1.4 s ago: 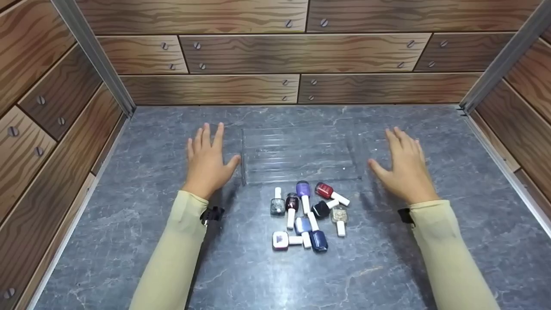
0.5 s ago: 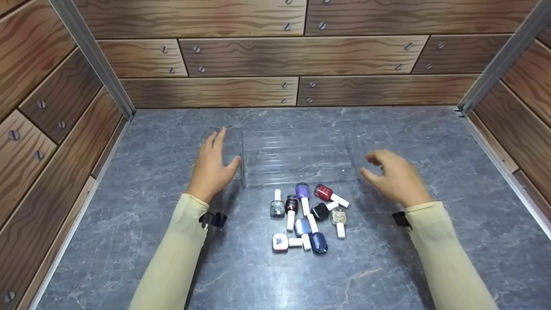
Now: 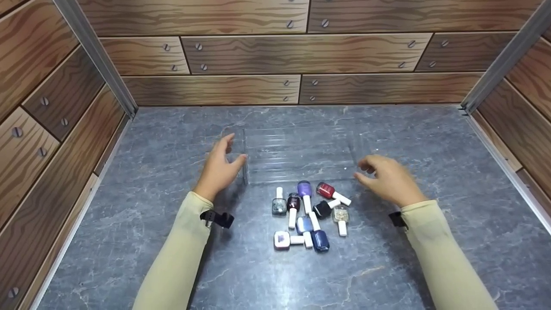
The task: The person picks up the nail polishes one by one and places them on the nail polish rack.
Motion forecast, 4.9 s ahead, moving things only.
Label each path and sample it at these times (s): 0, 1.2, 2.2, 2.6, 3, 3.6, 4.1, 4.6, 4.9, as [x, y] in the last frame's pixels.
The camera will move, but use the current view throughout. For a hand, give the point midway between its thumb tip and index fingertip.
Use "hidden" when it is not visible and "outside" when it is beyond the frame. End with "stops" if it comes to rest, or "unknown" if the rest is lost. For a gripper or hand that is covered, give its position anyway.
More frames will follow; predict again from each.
red nail polish bottle: [331, 192] [331, 192] [328, 192] [333, 189] [331, 189] [334, 188] [341, 183] stops
left hand: [250, 149] [255, 158] [255, 161] stops
right hand: [362, 175] [346, 187] [337, 197] [342, 196] [343, 197] [348, 193] [349, 186] stops

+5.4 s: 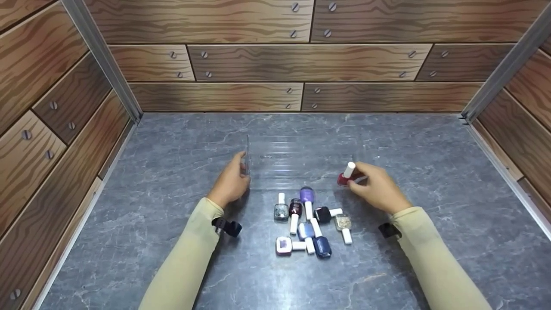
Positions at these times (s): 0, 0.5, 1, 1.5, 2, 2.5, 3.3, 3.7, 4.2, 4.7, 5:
red nail polish bottle: [345, 176] [355, 158] [363, 142] [365, 143] [368, 141] [361, 140] [348, 137] stops
right hand: [353, 184] [361, 165] [369, 150] [371, 150] [373, 148] [368, 147] [356, 144] stops

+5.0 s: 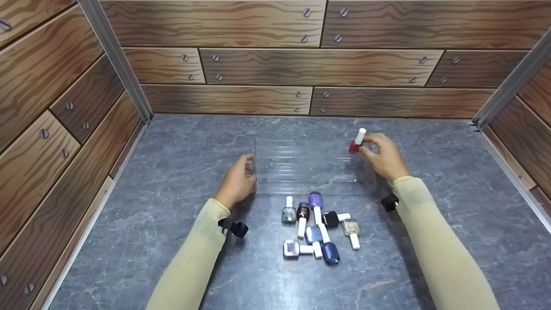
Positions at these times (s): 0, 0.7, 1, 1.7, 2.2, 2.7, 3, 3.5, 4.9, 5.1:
right hand: [364, 150] [389, 145] [383, 167] [373, 178] [368, 182] [367, 183] [367, 185] [365, 187] [359, 193] [356, 197]

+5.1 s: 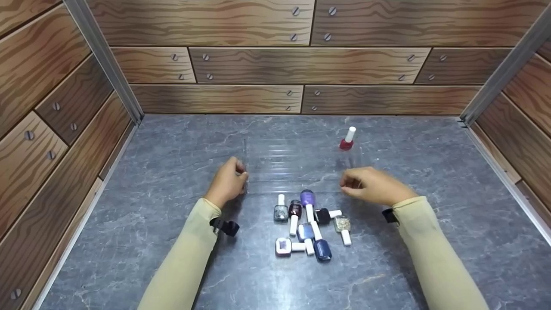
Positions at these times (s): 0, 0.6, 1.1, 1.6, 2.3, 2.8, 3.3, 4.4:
gold glitter nail polish bottle: [343, 227] [343, 227] [343, 228] [338, 213] [335, 211] [335, 208] [325, 172] [324, 154]
right hand: [347, 193] [343, 212] [344, 226] [341, 212] [337, 214] [339, 211] [330, 174] [331, 163]

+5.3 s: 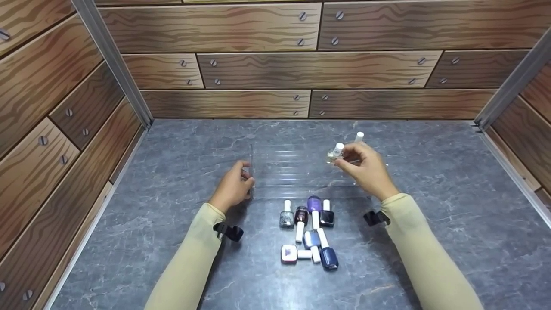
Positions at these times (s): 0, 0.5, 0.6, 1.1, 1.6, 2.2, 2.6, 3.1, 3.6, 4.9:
gold glitter nail polish bottle: [334, 154] [333, 156] [333, 157] [334, 157] [327, 150] [307, 147] stops
right hand: [343, 163] [342, 163] [342, 164] [343, 164] [336, 158] [317, 151] [319, 153] [320, 153] [335, 159] [348, 177]

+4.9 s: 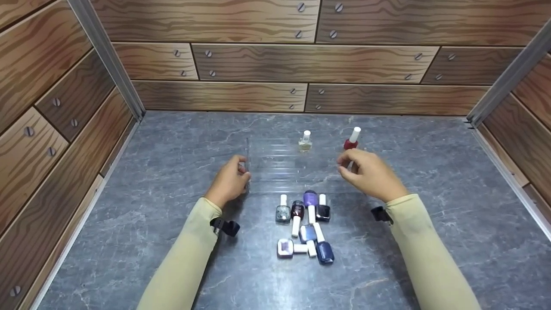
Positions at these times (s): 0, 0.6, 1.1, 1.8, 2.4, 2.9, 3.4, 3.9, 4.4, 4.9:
right hand: [344, 172] [342, 180] [341, 186] [339, 191] [338, 194] [337, 195] [336, 195] [331, 205] [331, 210] [335, 213]

